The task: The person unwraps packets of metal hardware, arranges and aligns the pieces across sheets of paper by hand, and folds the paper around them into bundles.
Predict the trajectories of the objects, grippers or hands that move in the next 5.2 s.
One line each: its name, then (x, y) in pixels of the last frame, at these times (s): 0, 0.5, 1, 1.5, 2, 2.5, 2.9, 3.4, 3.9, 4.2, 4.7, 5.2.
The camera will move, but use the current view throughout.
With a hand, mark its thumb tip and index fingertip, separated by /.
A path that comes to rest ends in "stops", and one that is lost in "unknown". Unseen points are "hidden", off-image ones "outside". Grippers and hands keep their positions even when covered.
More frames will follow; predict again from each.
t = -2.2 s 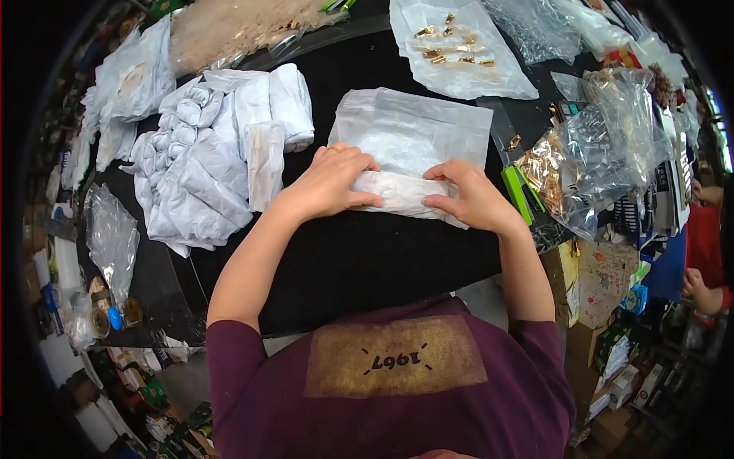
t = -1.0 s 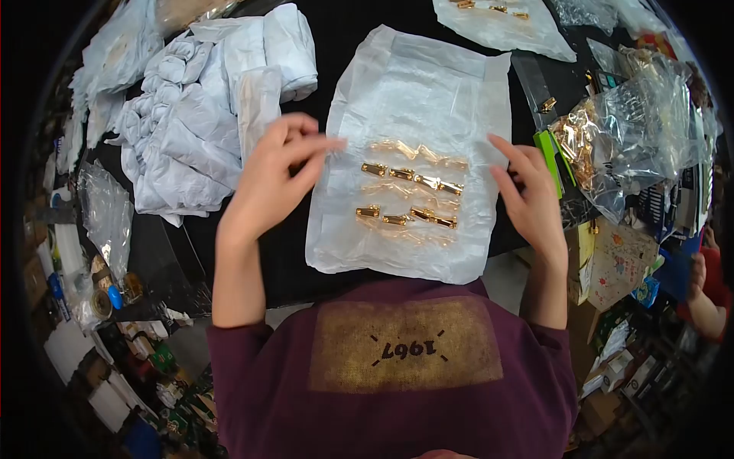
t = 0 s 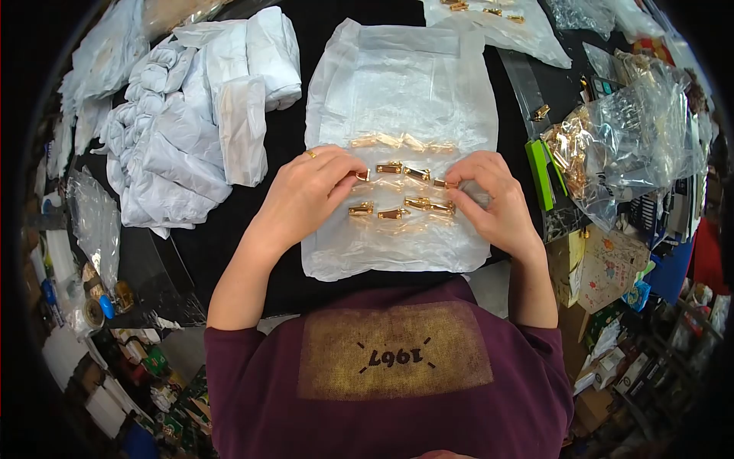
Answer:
gold metal clasp: (361, 174) hidden hidden hidden (344, 156) (344, 156) (344, 156) (344, 156) (344, 156) (344, 156) (344, 156) (341, 161)
gold metal clasp: (390, 169) (391, 168) (393, 189) (379, 168) stops
gold metal clasp: (444, 184) (450, 165) (449, 165) stops
gold metal clasp: (417, 203) (417, 203) (417, 203) (417, 203) (418, 206) (418, 209) (418, 211) (422, 228) (429, 211) (417, 225) stops
gold metal clasp: (443, 208) (443, 208) (443, 208) (443, 208) (441, 209) (439, 211) (438, 212) (439, 226) (445, 211) stops
left hand: (351, 179)/(355, 166) (377, 177)/(377, 163) (376, 195)/(381, 180) (364, 172)/(369, 152) (353, 225)/(349, 214) (347, 220)/(342, 208) (404, 226)/(409, 211) (409, 235)/(409, 226) (409, 225)/(417, 216) (338, 197)/(333, 172) (343, 206)/(335, 165) (320, 182)/(326, 129)
right hand: (456, 192)/(456, 182) (455, 178)/(455, 166) (429, 192)/(425, 180) (422, 182)/(416, 166) (405, 231)/(396, 213) (414, 220)/(411, 210) (455, 224)/(452, 210) (453, 233)/(453, 224) (472, 203)/(472, 179) (476, 201)/(476, 173) (462, 191)/(461, 148) (478, 193)/(478, 142)

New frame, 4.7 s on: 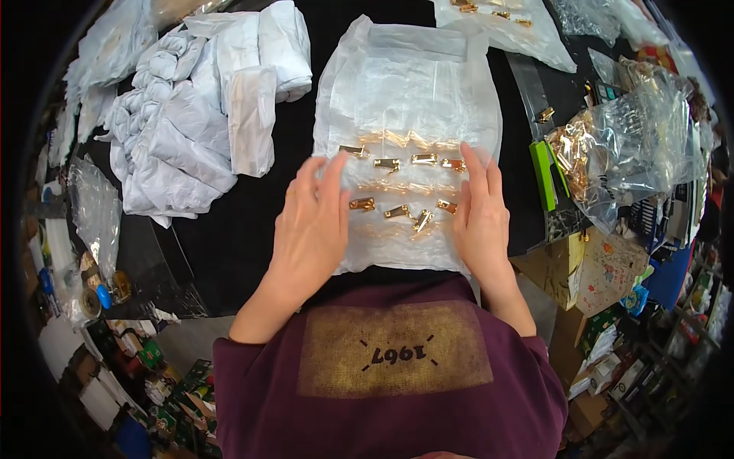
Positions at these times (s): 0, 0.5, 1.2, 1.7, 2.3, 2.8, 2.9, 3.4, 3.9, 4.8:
white wrapping paper sheet: (407, 143) (406, 144) (398, 93) (404, 88) stops
gold metal clasp: (352, 150) (349, 154) (339, 76) (340, 82) stops
gold metal clasp: (387, 163) (386, 163) (376, 68) stops
gold metal clasp: (424, 158) (426, 159) (416, 73) stops
gold metal clasp: (454, 164) (457, 168) (442, 84) stops
gold metal clasp: (362, 204) (360, 206) (352, 108) stops
gold metal clasp: (397, 212) (396, 211) (390, 116) stops
gold metal clasp: (422, 220) (421, 220) (419, 119) hidden hidden hidden hidden hidden hidden (417, 121)
gold metal clasp: (447, 207) (451, 208) (446, 109) hidden hidden (444, 109) stops
gold metal clasp: hidden hidden hidden hidden (381, 139) (391, 140) (391, 140) (396, 147) (399, 161) (390, 150)
gold metal clasp: hidden hidden hidden (417, 139) (415, 139) (416, 145) (416, 149) (419, 161) stops
gold metal clasp: hidden hidden hidden (445, 143) hidden hidden hidden hidden (448, 149) (453, 158)
left hand: (350, 199)/(344, 157) (327, 175)/(335, 121) (313, 96)/(322, 48) (370, 189)/(391, 162) (357, 148)/(357, 135) (358, 156)/(356, 145) (358, 153)/(358, 143) (386, 152)/(380, 148) (385, 165)/(380, 161) (359, 198)/(359, 191)
right hand: (467, 188)/(468, 146) (483, 191)/(484, 140) (492, 115)/(495, 62) (490, 125)/(483, 107) (431, 151)/(429, 136) (434, 155)/(430, 143) (433, 157)/(429, 146) (446, 173)/(438, 159) (466, 162)/(459, 150) (458, 212)/(455, 200)

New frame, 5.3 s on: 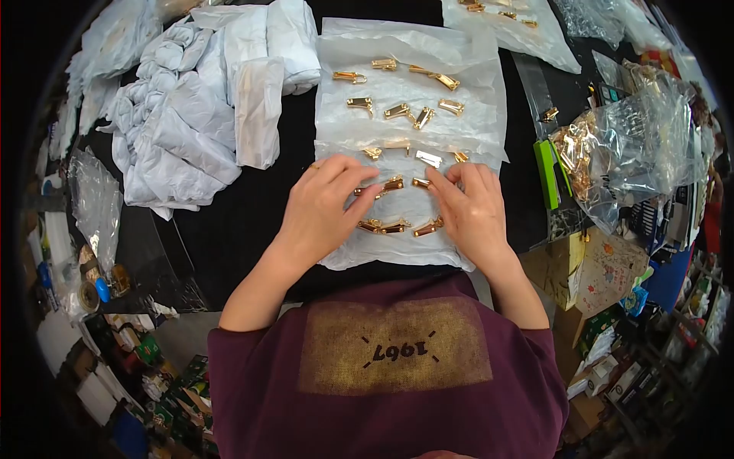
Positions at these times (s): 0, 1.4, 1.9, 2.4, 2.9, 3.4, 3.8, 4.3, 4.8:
white wrapping paper sheet: (411, 90) (411, 90) (411, 90) (411, 90) (409, 94) (409, 93) (418, 103) (409, 151) (412, 140)
gold metal clasp: (349, 77) (349, 77) (349, 77) (349, 77) (349, 77) (358, 79) (354, 91) (351, 169) hidden
gold metal clasp: (384, 64) (384, 64) (384, 64) (384, 64) (384, 64) (383, 65) (390, 80) hidden hidden
gold metal clasp: (421, 70) (421, 70) (421, 70) (421, 70) (421, 70) (422, 69) (431, 84) hidden hidden
gold metal clasp: (448, 81) (448, 81) (448, 81) (448, 81) (448, 81) (447, 81) (458, 94) hidden hidden
gold metal clasp: (360, 103) (360, 103) (360, 103) (360, 103) (360, 103) (363, 103) (363, 118) (355, 212) hidden
gold metal clasp: (397, 111) (397, 111) (397, 111) (397, 111) (397, 111) (396, 110) (403, 131) (397, 213) hidden
gold metal clasp: (423, 117) (423, 117) (423, 117) (423, 117) (423, 117) (422, 116) (433, 133) (421, 213) hidden
gold metal clasp: (451, 107) (451, 107) (451, 107) (451, 107) (451, 107) (450, 106) (465, 119) (448, 208) hidden
gold metal clasp: (392, 184) (408, 192) (408, 192) (408, 192) (408, 192) (408, 192) (408, 192) hidden hidden
gold metal clasp: (422, 184) (436, 189) (436, 189) (436, 189) (436, 189) (436, 189) (436, 189) hidden hidden
left hand: (371, 190)/(367, 182) (352, 232)/(354, 219) (388, 237)/(390, 227) (346, 196)/(343, 169) (330, 146)/(337, 144) (349, 81)/(341, 55) (338, 103)/(334, 60) (312, 183)/(295, 136) (344, 193)/(336, 132)
right hand: (440, 193)/(433, 177) (445, 234)/(441, 221) (440, 239)/(434, 227) (464, 233)/(469, 214) (502, 141)/(493, 127) (473, 96)/(471, 63) (506, 108)/(504, 62) (506, 193)/(508, 150) (478, 200)/(492, 141)

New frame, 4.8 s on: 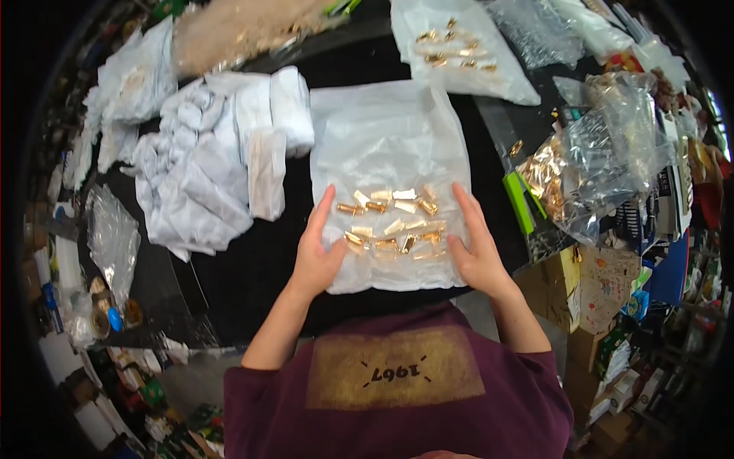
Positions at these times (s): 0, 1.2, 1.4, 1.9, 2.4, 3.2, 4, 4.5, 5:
white wrapping paper sheet: (392, 189) (458, 48) stops
white wrapping paper packet: (267, 172) (267, 172) (267, 172) (267, 172) (267, 172) (284, 182) (368, 179) (381, 175) (378, 163)
clear plastic bags: (536, 32) (536, 32) (547, 6) (243, 132) (64, 272) (115, 242) stops
left hand: (339, 238)/(330, 187) (395, 122)/(403, 98) (376, 142)/(379, 111) (240, 182)/(198, 126) (92, 255)/(87, 258) (249, 246)/(224, 215) (332, 221)/(346, 193) (298, 218)/(302, 203) (363, 194)/(364, 166)
right hand: (454, 234)/(458, 181) (527, 44)/(542, 33) (547, 28)/(554, 29) (357, 277)/(320, 256) (382, 227)/(367, 208) (306, 211)/(302, 180) (416, 213)/(396, 187) (463, 200)/(452, 163) (420, 180)/(416, 154)

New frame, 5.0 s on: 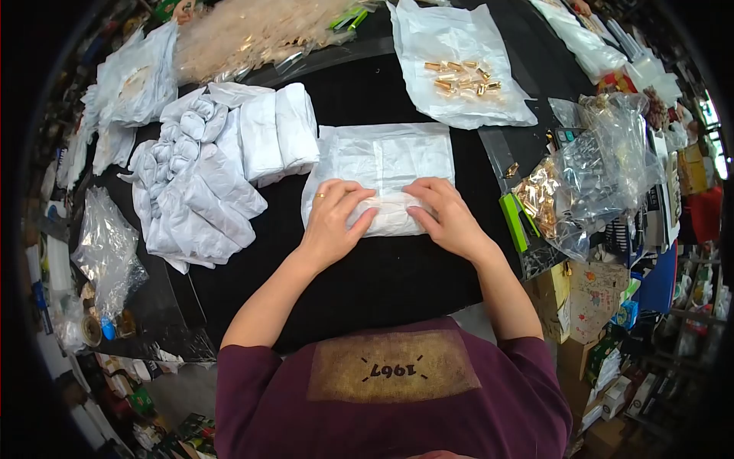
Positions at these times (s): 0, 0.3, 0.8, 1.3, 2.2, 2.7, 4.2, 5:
white wrapping paper packet: (383, 184) (383, 185) (381, 207) (381, 223) stops
gold metal clasp: hidden hidden (418, 223) (418, 223) (418, 223) (418, 229) (393, 218) (413, 222)
left hand: (367, 214)/(368, 187) (359, 226)/(358, 201) (351, 293)/(357, 261) (332, 326)/(339, 311) (374, 268)/(374, 259) (380, 263)/(383, 254) (339, 230)/(339, 221) (366, 238)/(370, 223)
right hand: (423, 201)/(420, 176) (421, 223)/(417, 204) (431, 289)/(418, 265) (445, 311)/(443, 303) (438, 259)/(434, 247) (435, 236)/(430, 225) (408, 225)/(404, 217) (410, 231)/(404, 221)

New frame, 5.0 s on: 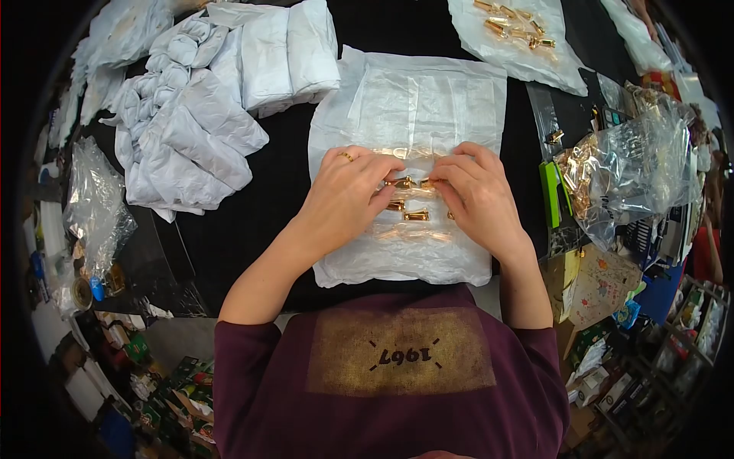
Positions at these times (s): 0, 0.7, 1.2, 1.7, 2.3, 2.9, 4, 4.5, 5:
white wrapping paper packet: (407, 169) (407, 169) (407, 172) (407, 171) (413, 177) (418, 119) (433, 125) stops
gold metal clasp: (395, 205) (395, 205) (395, 205) (392, 206) (393, 210) (394, 122) hidden hidden hidden
gold metal clasp: (415, 216) (415, 216) (415, 216) (416, 215) (417, 221) (420, 131) hidden hidden hidden
gold metal clasp: (460, 217) (460, 217) (460, 217) (456, 217) (465, 225) (466, 141) hidden (460, 137) (460, 137)
gold metal clasp: (357, 167) (356, 167) (382, 193) (379, 192) (382, 189) (388, 103) hidden hidden hidden
gold metal clasp: (398, 181) (392, 175) (392, 175) (392, 175) (393, 170) (395, 88) hidden hidden hidden
gold metal clasp: (427, 182) (442, 177) (442, 177) (442, 177) (446, 180) (436, 108) hidden hidden hidden
gold metal clasp: (446, 175) (464, 181) (464, 181) (462, 180) (469, 183) (454, 103) hidden hidden hidden
left hand: (389, 188)/(397, 169) (340, 167)/(351, 142) (339, 180)/(345, 140) (340, 191)/(348, 140) (323, 186)/(341, 131) (329, 94)/(343, 51) (391, 80)/(392, 71) (398, 93)/(410, 60) (308, 197)/(320, 149)
right hand: (442, 185)/(437, 173) (483, 205)/(486, 180) (486, 197)/(492, 190) (475, 207)/(479, 161) (492, 207)/(509, 153) (506, 130)/(505, 95) (446, 89)/(451, 78) (467, 78)/(480, 55) (476, 201)/(480, 171)

